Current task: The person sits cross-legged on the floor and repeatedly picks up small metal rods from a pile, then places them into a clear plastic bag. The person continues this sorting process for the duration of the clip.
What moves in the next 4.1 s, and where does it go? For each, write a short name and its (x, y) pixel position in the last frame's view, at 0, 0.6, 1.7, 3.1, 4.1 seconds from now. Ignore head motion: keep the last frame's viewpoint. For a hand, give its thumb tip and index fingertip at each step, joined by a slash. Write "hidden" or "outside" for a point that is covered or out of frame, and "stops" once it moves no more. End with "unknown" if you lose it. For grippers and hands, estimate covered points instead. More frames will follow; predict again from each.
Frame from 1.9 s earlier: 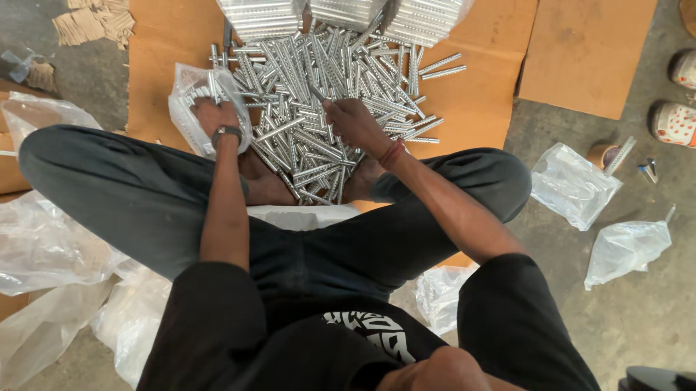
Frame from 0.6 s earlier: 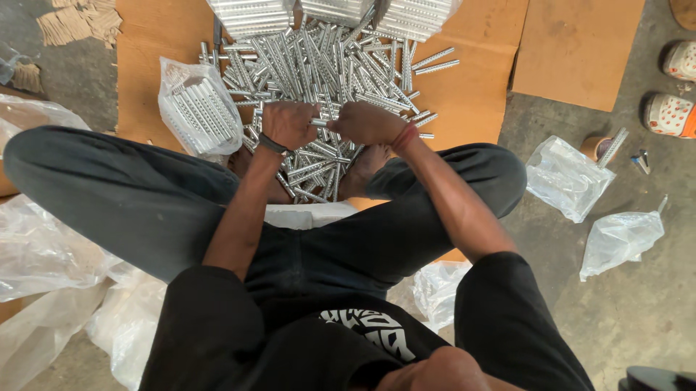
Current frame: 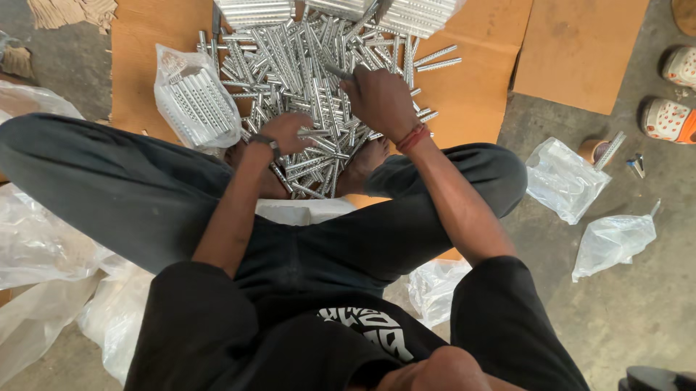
small metal deburring tool: (341, 74) (324, 90) (304, 95) (341, 83) (314, 96)
left hand: (311, 134)/(307, 121) (240, 101)/(204, 85) (262, 82)/(277, 83) (228, 89)/(232, 78) (209, 82)/(211, 77)
right hand: (342, 83)/(360, 87) (331, 101)/(346, 101) (315, 104)/(330, 112) (346, 89)/(363, 94) (322, 104)/(337, 106)

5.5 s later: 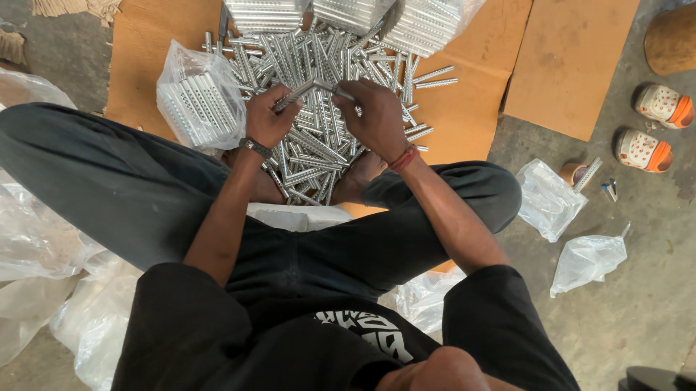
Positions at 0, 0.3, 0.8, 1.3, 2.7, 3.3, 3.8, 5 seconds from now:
small metal deburring tool: (336, 91) (337, 107) (361, 100) (353, 94) (316, 106) (314, 118) (353, 113) (327, 107)
silver metal rod: (290, 98) (294, 111) (284, 115) hidden hidden hidden hidden hidden
silver metal rod: hidden hidden hidden (206, 83) (276, 98) (267, 115) (272, 118) hidden
left hand: (298, 100)/(293, 103) (299, 111)/(292, 107) (289, 120)/(288, 113) (216, 89)/(205, 79) (283, 98)/(271, 108) (286, 110)/(281, 113) (292, 121)/(291, 118) (215, 89)/(221, 87)
right hand: (334, 100)/(338, 91) (342, 114)/(344, 110) (368, 103)/(376, 125) (358, 98)/(374, 113) (322, 113)/(331, 115) (321, 127)/(328, 123) (369, 130)/(356, 120) (332, 116)/(348, 123)

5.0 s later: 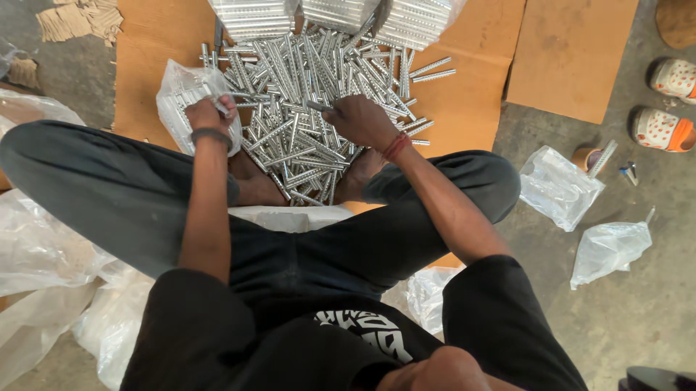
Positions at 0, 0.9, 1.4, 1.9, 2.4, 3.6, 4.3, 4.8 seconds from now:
small metal deburring tool: (320, 106) (308, 106) (318, 135) (341, 84) (329, 96) (300, 115) (318, 91) (322, 126)
silver metal rod: (217, 102) (278, 105) (290, 133) (281, 103) (297, 121) hidden hidden hidden
silver metal rod: hidden hidden hidden hidden hidden (212, 86) (282, 95) (279, 120)
left hand: (212, 97)/(218, 95) (291, 100)/(279, 116) (310, 132)/(303, 127) (286, 97)/(283, 97) (278, 92)/(285, 87) (189, 68)/(213, 80) (299, 91)/(286, 99) (292, 119)/(295, 114)
right hand: (325, 115)/(343, 121) (308, 115)/(320, 112) (315, 136)/(331, 142) (348, 91)/(355, 117) (333, 97)/(344, 119) (306, 124)/(323, 130) (316, 99)/(328, 100) (328, 131)/(336, 133)

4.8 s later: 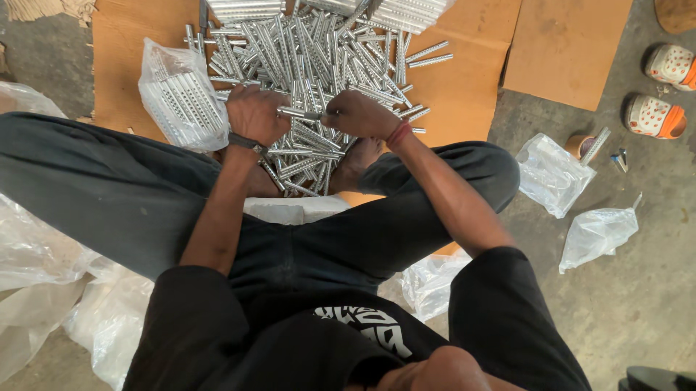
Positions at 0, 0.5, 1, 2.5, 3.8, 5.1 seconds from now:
small metal deburring tool: (316, 115) (338, 79) (320, 91) (298, 125) (302, 89) (314, 67)
silver metal rod: (272, 109) (295, 125) hidden hidden hidden hidden
silver metal rod: hidden hidden hidden hidden (187, 45) (277, 70)
left hand: (285, 108)/(288, 103) (300, 130)/(291, 122) (199, 97)/(167, 90) (235, 56)/(245, 63) (189, 48)/(195, 46) (274, 62)/(282, 77)
right hand: (323, 121)/(332, 123) (345, 93)/(357, 91) (326, 102)/(340, 100) (311, 121)/(318, 143) (308, 96)/(319, 115) (314, 80)/(322, 74)

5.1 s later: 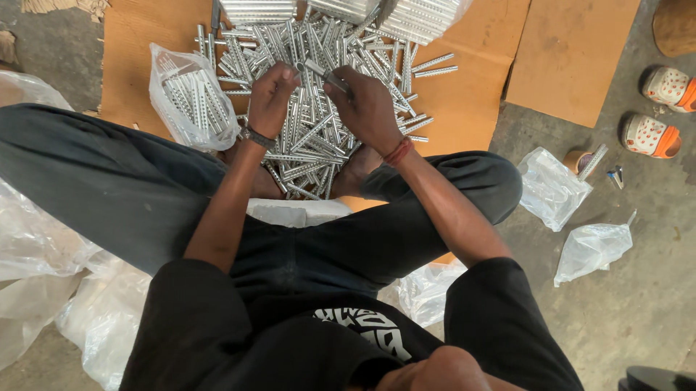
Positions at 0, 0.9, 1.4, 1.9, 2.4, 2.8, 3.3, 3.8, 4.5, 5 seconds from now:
small metal deburring tool: (326, 75) (348, 96) (339, 96) (316, 89) (310, 101) (315, 102) (327, 89) (310, 92) (326, 80) (327, 111)
silver metal rod: (289, 76) (333, 144) hidden hidden hidden hidden hidden hidden hidden hidden
silver metal rod: hidden hidden (187, 66) (256, 57) (258, 71) (266, 74) (261, 78) hidden hidden hidden
silver metal rod: hidden hidden hidden hidden hidden hidden hidden hidden (284, 78) (293, 107)
left hand: (287, 68)/(293, 83) (219, 81)/(216, 66) (204, 64)/(199, 68) (238, 43)/(262, 43) (225, 53)/(245, 57) (235, 60)/(260, 67) (258, 82)/(253, 77) (212, 107)/(190, 102) (282, 85)/(282, 82) (306, 106)/(302, 102)
right hand: (326, 88)/(333, 82) (355, 99)/(371, 105) (341, 99)/(355, 103) (326, 97)/(338, 105) (318, 107)/(330, 117) (314, 111)/(327, 117) (333, 95)/(337, 119) (321, 98)/(327, 120) (328, 87)/(338, 91) (330, 114)/(344, 116)

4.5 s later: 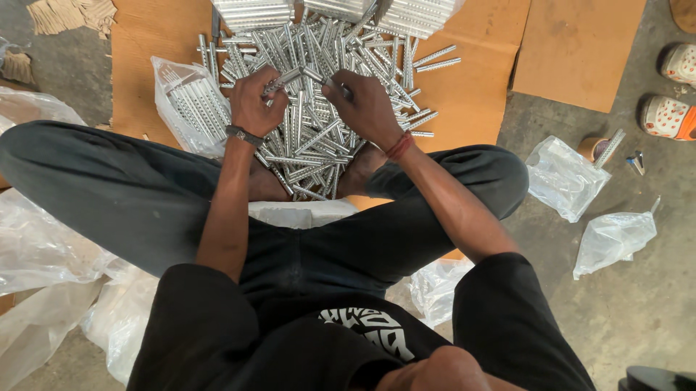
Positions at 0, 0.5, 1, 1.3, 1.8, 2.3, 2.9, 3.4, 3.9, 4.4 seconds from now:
small metal deburring tool: (322, 80) (326, 111) (354, 97) (342, 67) (329, 63) (304, 93) (312, 101) (319, 89) (303, 89) (297, 98)
silver metal rod: (281, 81) (293, 109) (266, 105) hidden hidden hidden hidden hidden hidden hidden
silver metal rod: hidden hidden hidden hidden hidden (191, 63) (258, 64) (268, 90) hidden hidden
left hand: (280, 88)/(280, 85) (305, 107)/(302, 104) (290, 106)/(289, 97) (311, 124)/(304, 110) (193, 108)/(181, 109) (169, 56)/(195, 60) (235, 53)/(257, 58) (261, 76)/(266, 76) (219, 111)/(202, 103) (229, 107)/(210, 105)
right hand: (323, 87)/(335, 91) (329, 114)/(344, 115) (358, 92)/(367, 106) (353, 70)/(362, 96) (339, 70)/(350, 91) (317, 97)/(334, 110) (306, 105)/(319, 116) (328, 90)/(338, 118) (317, 95)/(326, 120) (307, 103)/(317, 126)

